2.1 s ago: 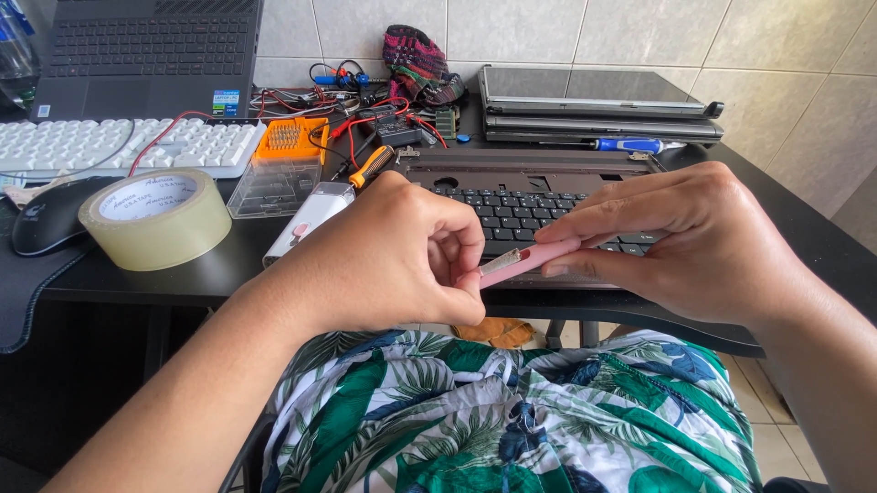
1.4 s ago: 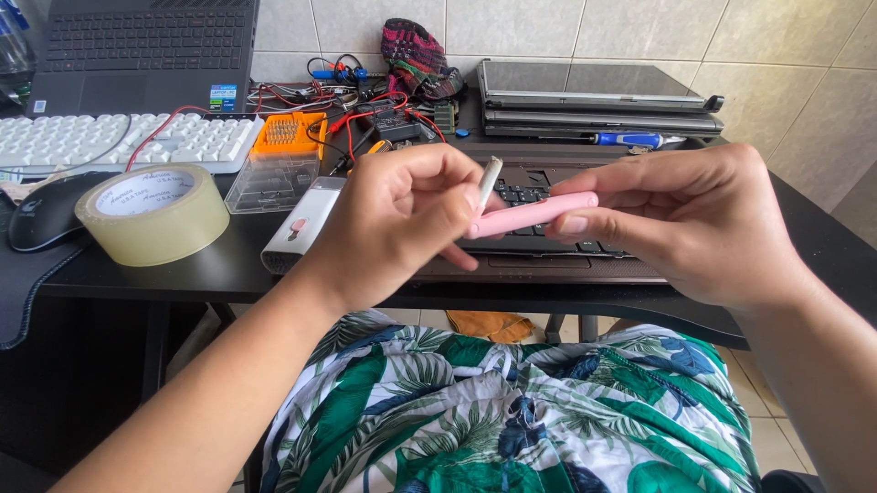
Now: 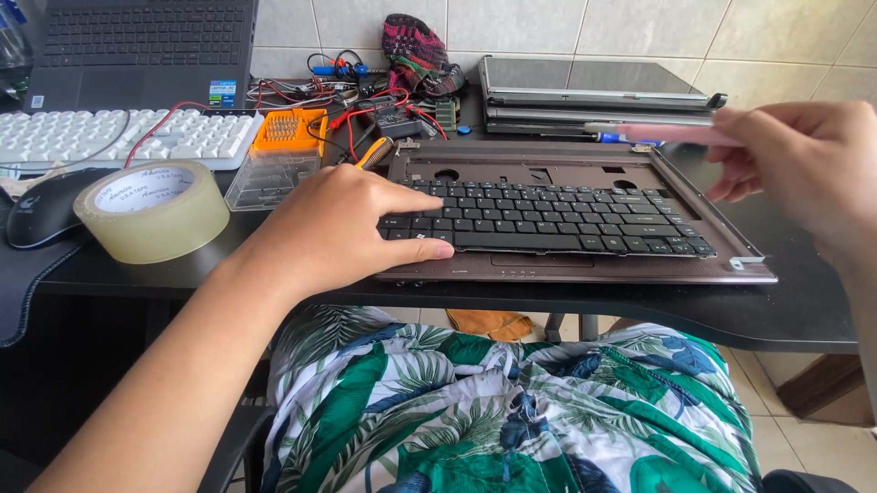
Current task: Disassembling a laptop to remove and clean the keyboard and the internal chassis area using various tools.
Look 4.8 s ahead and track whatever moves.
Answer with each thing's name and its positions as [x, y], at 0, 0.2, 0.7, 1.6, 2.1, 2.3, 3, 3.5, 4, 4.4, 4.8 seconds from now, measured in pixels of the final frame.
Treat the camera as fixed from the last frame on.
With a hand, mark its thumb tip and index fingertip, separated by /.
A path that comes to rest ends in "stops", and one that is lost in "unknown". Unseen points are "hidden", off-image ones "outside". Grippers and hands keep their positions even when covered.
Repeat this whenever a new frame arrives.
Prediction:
pink folding cleaning brush: [678, 134] [722, 100] [667, 95] [665, 77] [642, 167] [604, 176] [436, 217] [442, 220] [572, 202] [635, 204] [716, 200]
black laptop keyboard with silver backing: [537, 218] [537, 190] [474, 173] [484, 149] [521, 229] [525, 236] [485, 244] [501, 242] [520, 229] stops
left hand: [448, 251]/[437, 208] [444, 187]/[440, 194] [407, 79]/[387, 104] [436, 103]/[417, 79] [446, 264]/[442, 261] [463, 295]/[450, 225] [461, 258]/[330, 117] [462, 259]/[337, 119] [450, 263]/[424, 215] stops
right hand: [717, 112]/[704, 146] [779, 81]/[753, 128] [715, 90]/[708, 87] [717, 81]/[719, 77] [693, 145]/[676, 143] [648, 137]/[629, 142] [456, 185]/[454, 202] [459, 192]/[458, 200] [589, 180]/[587, 181] [665, 184]/[663, 186] [735, 179]/[733, 169]

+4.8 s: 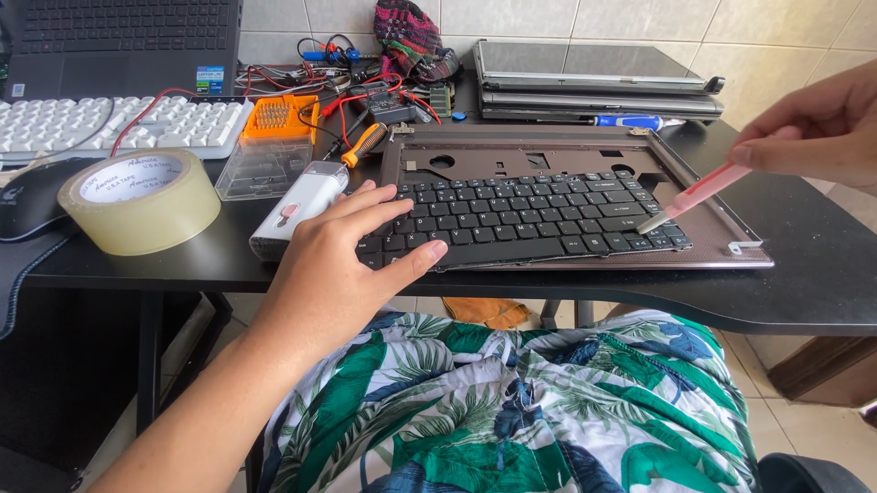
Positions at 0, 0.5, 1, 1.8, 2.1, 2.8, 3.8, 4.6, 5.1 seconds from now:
pink folding cleaning brush: [710, 186] [714, 187] [751, 187] [745, 178] [722, 162] [662, 142] [652, 150] [563, 123] [371, 169]
black laptop keyboard with silver backing: [513, 216] [512, 216] [516, 221] [508, 190] [490, 150] [465, 158] [460, 154] [463, 153] [456, 141]
left hand: [439, 254]/[415, 204] [433, 247]/[412, 200] [377, 206]/[379, 145] [378, 164]/[285, 70] [342, 94]/[354, 88] [313, 131]/[313, 117] [311, 132]/[333, 169] [315, 131]/[332, 171] [293, 125]/[307, 120]
right hand: [729, 164]/[727, 154] [739, 164]/[737, 156] [768, 158]/[774, 160] [766, 160]/[768, 148] [747, 143]/[744, 135] [666, 132]/[670, 141] [648, 152]/[653, 154] [561, 118]/[557, 122] [378, 165]/[378, 158]

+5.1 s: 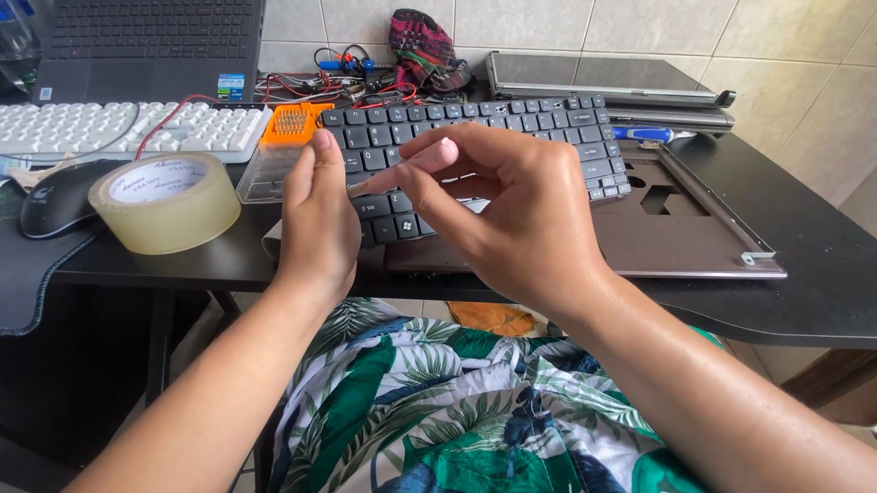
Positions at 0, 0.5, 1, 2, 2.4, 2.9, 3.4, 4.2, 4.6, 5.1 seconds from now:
pink folding cleaning brush: [396, 175] [419, 173] [433, 172] [484, 155] [522, 146] [591, 134] [637, 130] [661, 120] [588, 88] [403, 136]
black laptop keyboard with silver backing: [473, 151] [475, 163] [474, 163] [473, 165] [475, 164] [479, 165] [478, 165] [479, 165] [469, 171] [527, 162]
left hand: [318, 132]/[328, 127] [324, 137]/[351, 173] [324, 138]/[349, 175] [407, 161]/[380, 131] [418, 177]/[381, 133] [420, 177]/[382, 133] [419, 177]/[381, 134] [419, 177]/[381, 132] [350, 134]/[335, 132] [322, 133]/[324, 123]
right hand: [404, 172]/[403, 165] [435, 168]/[432, 165] [448, 166]/[451, 170] [502, 130]/[506, 148] [538, 121]/[545, 142] [611, 114]/[611, 131] [664, 120]/[631, 144] [684, 99]/[685, 99] [592, 70]/[603, 77] [413, 127]/[420, 124]

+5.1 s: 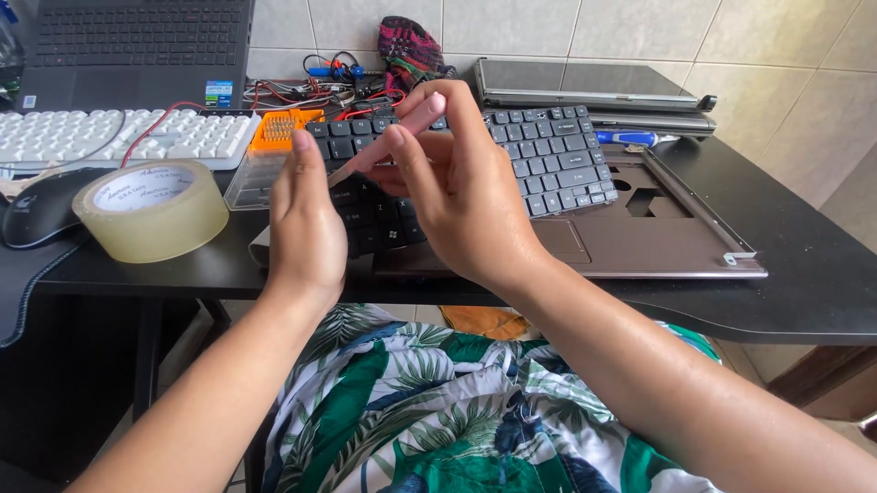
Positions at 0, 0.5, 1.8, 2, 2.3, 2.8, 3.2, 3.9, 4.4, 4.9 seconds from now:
pink folding cleaning brush: [384, 144] [476, 136] [638, 112] [639, 111] [578, 76] [378, 127] [372, 128] [376, 153] [450, 144] [563, 126]
black laptop keyboard with silver backing: [510, 167] [456, 175] [458, 170] [459, 170] [450, 174] [511, 167] [429, 199] [525, 161] [434, 184] [453, 171]
left hand: [305, 141]/[308, 131] [354, 151]/[347, 131] [353, 151]/[348, 130] [351, 149]/[338, 125] [301, 149]/[295, 132] [304, 151]/[299, 134] [305, 148]/[334, 152] [307, 150]/[307, 127] [340, 149]/[337, 147] [344, 154]/[307, 125]
right hand: [393, 135]/[401, 132] [489, 107]/[495, 128] [656, 88]/[660, 101] [657, 87]/[662, 100] [583, 52]/[602, 64] [387, 103]/[404, 97] [351, 130]/[367, 130] [341, 157]/[343, 161] [415, 149]/[423, 145] [530, 132]/[546, 129]

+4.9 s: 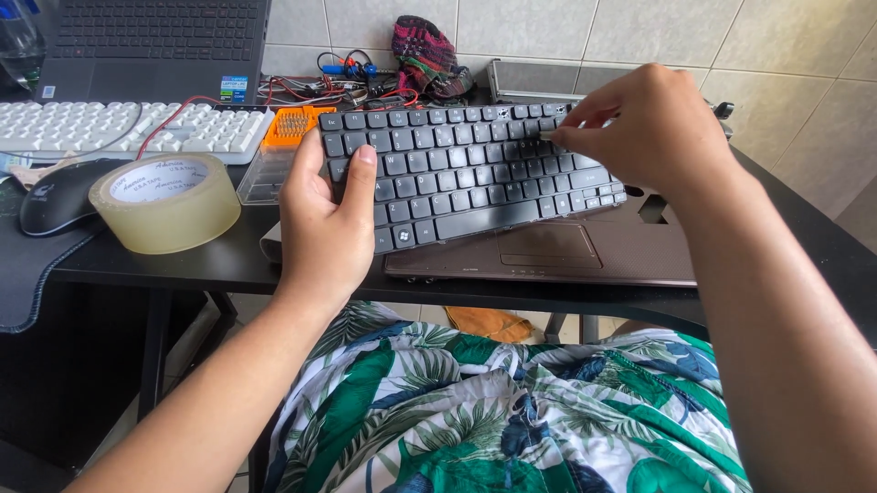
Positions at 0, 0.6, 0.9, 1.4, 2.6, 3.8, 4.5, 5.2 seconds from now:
pink folding cleaning brush: [585, 129] [622, 126] [626, 120] [399, 129] [558, 119] [414, 213] [416, 240] [412, 248]
black laptop keyboard with silver backing: [474, 171] [473, 171] [470, 166] [570, 158] [470, 170] [492, 156] [475, 165] [472, 170]
left hand: [368, 151]/[330, 122] [364, 146]/[363, 137] [364, 147]/[360, 129] [375, 155]/[376, 138] [366, 152]/[367, 146] [360, 152]/[361, 158] [352, 152]/[349, 172] [366, 178]/[361, 162]
right hand: [552, 134]/[567, 132] [592, 135]/[609, 133] [614, 123]/[621, 121] [359, 127]/[353, 121] [520, 119]/[511, 115] [430, 199]/[375, 161] [439, 226]/[387, 197] [443, 233]/[387, 197]

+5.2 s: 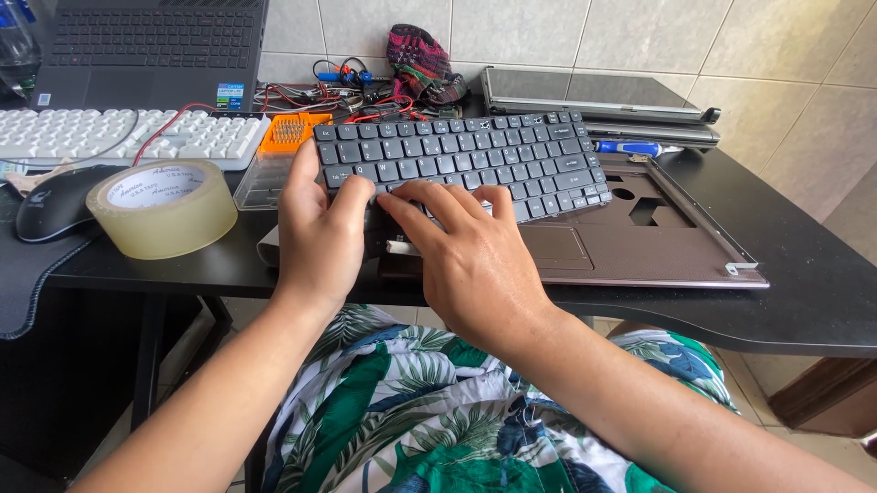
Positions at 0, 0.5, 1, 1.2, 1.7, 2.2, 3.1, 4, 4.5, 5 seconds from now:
pink folding cleaning brush: [407, 249] [402, 263] [404, 265] [402, 264] [406, 261] [404, 264] [403, 271] [403, 262] [401, 267] [401, 281]
left hand: [362, 181]/[357, 165] [375, 166]/[351, 153] stops
right hand: [437, 234]/[383, 199] [433, 243]/[381, 200] [434, 240]/[379, 204] [432, 240]/[378, 203] [432, 239]/[376, 205] [440, 243]/[379, 206] [433, 249]/[376, 211] [436, 249]/[382, 207] [436, 253]/[380, 210] [439, 268]/[379, 215]

